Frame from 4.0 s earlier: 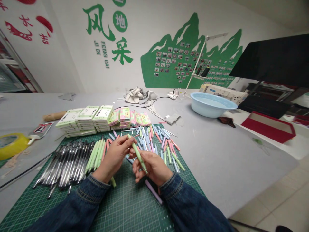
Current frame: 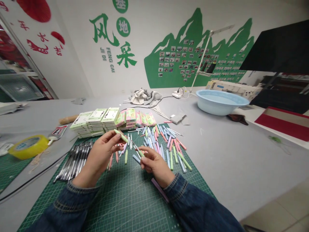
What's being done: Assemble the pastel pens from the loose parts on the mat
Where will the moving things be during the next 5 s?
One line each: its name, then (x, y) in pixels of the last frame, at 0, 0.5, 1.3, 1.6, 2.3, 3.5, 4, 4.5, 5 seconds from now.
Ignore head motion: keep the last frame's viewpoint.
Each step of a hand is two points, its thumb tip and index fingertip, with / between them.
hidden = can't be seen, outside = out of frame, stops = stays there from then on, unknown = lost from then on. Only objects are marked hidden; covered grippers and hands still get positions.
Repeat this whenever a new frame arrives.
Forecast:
green pen barrel: (141, 154) (141, 153) (143, 155) (145, 160) (142, 154) (147, 164) (141, 153) (141, 155) (140, 156)
green pen cap: (121, 136) (134, 141) (136, 145) (137, 146) (136, 145) (135, 147) (129, 144) stops
left hand: (123, 136)/(124, 137) (135, 140)/(135, 141) (136, 145)/(139, 144) (136, 145)/(139, 144) (136, 146)/(140, 144) (133, 145)/(135, 144) (127, 143)/(126, 142) stops
right hand: (141, 158)/(137, 149) (141, 157)/(138, 149) (141, 158)/(143, 156) (143, 152)/(140, 157) (142, 154)/(140, 157) (143, 152)/(136, 157) (144, 156)/(138, 152) (144, 161)/(137, 154) (143, 162)/(137, 156)

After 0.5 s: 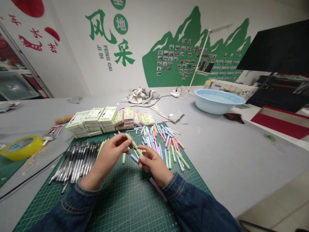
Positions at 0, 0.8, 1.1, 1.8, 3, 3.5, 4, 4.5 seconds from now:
green pen barrel: (139, 153) (141, 154) (143, 159) (140, 153) (145, 163) (139, 153) (139, 154) (138, 156)
green pen cap: (131, 141) (133, 144) (134, 145) (133, 145) (133, 147) (127, 144) stops
left hand: (132, 140)/(133, 140) (134, 145)/(137, 144) (133, 145)/(136, 144) (134, 146)/(137, 143) (131, 145)/(133, 144) (125, 143)/(124, 141) stops
right hand: (139, 156)/(136, 148) (139, 157)/(141, 155) (141, 152)/(138, 157) (140, 153)/(138, 156) (141, 152)/(134, 157) (142, 156)/(136, 152) (141, 160)/(135, 154) (141, 162)/(134, 156)

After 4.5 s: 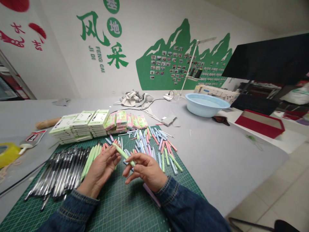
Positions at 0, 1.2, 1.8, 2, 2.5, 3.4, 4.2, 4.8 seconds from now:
green pen barrel: (130, 162) (129, 160) (128, 161) (130, 161) (128, 160) (129, 163) (148, 148) (149, 147)
green pen cap: (120, 151) (123, 151) (121, 151) (124, 151) (122, 151) (106, 142) (118, 154) (125, 161)
left hand: (116, 149)/(117, 145) (126, 150)/(123, 155) (126, 150)/(123, 155) (128, 151)/(126, 154) (127, 150)/(126, 153) (108, 137)/(106, 143) (140, 133)/(137, 134) (138, 132)/(137, 133)
right hand: (134, 168)/(127, 162) (129, 164)/(126, 164) (128, 165)/(125, 165) (129, 165)/(126, 163) (129, 164)/(125, 162) (128, 166)/(124, 163) (147, 148)/(144, 145) (147, 148)/(144, 145)

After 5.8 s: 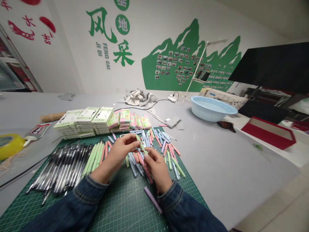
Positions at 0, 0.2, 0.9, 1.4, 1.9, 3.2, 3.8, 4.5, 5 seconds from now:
green pen barrel: (146, 153) (147, 152) (147, 154) (150, 165) (149, 167) (147, 169) (146, 163) (136, 163) (132, 167)
green pen cap: (140, 142) (142, 143) (142, 144) (143, 146) (142, 146) (141, 149) (136, 147) (131, 148) (130, 145)
left hand: (141, 142)/(141, 141) (143, 143)/(143, 143) (143, 144)/(144, 143) (144, 145)/(146, 143) (144, 146)/(145, 143) (144, 146)/(146, 146) (132, 140)/(135, 138) (131, 141)/(133, 139) (132, 142)/(135, 142)
right hand: (144, 155)/(143, 151) (147, 154)/(148, 151) (145, 154)/(148, 156) (144, 157)/(147, 156) (145, 154)/(141, 158) (145, 153)/(141, 161) (146, 154)/(137, 152) (137, 173)/(131, 163) (132, 176)/(129, 154)

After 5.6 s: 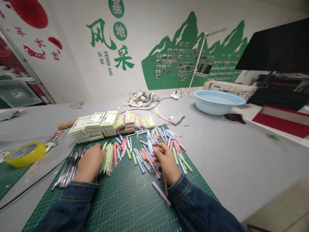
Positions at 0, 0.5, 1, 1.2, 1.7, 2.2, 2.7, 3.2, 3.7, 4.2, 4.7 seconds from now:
short green pen barrel: hidden hidden hidden hidden hidden (156, 136) (148, 146) (150, 145) (152, 147) (155, 145) (154, 145)
left hand: (106, 148)/(103, 150) (128, 151)/(127, 148) (158, 135)/(160, 130) (158, 137)/(159, 132) (154, 136)/(158, 136) (154, 133)/(156, 135) (148, 147)/(150, 142) (149, 147)/(147, 137) (150, 147)/(147, 142) (152, 150)/(151, 152) (149, 144)/(149, 142)
right hand: (154, 149)/(153, 146) (164, 143)/(164, 141) (172, 140)/(171, 138) (172, 140)/(171, 138) (171, 140)/(171, 139) (170, 141)/(169, 139) (152, 153)/(148, 149) (150, 153)/(149, 151) (151, 152)/(150, 151) (153, 149)/(153, 148) (154, 148)/(151, 147)

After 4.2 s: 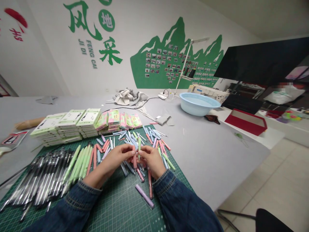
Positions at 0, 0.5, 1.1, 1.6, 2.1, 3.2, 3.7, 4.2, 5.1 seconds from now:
white pen refill: hidden hidden hidden (114, 144) (114, 144) (121, 159) (117, 156) (119, 138) (132, 152)
left hand: (136, 152)/(135, 154) (134, 145)/(133, 144) (140, 155)/(139, 150) (115, 136)/(115, 137) (112, 142)/(112, 144) (116, 153)/(118, 151) (112, 152)/(115, 152) (105, 133)/(107, 132) (132, 151)/(134, 151)
right hand: (138, 151)/(138, 150) (138, 150)/(136, 148) (137, 151)/(138, 154) (138, 152)/(139, 152) (139, 151)/(139, 146) (139, 151)/(140, 148) (139, 152)/(139, 148) (136, 155)/(137, 149) (132, 154)/(126, 159)

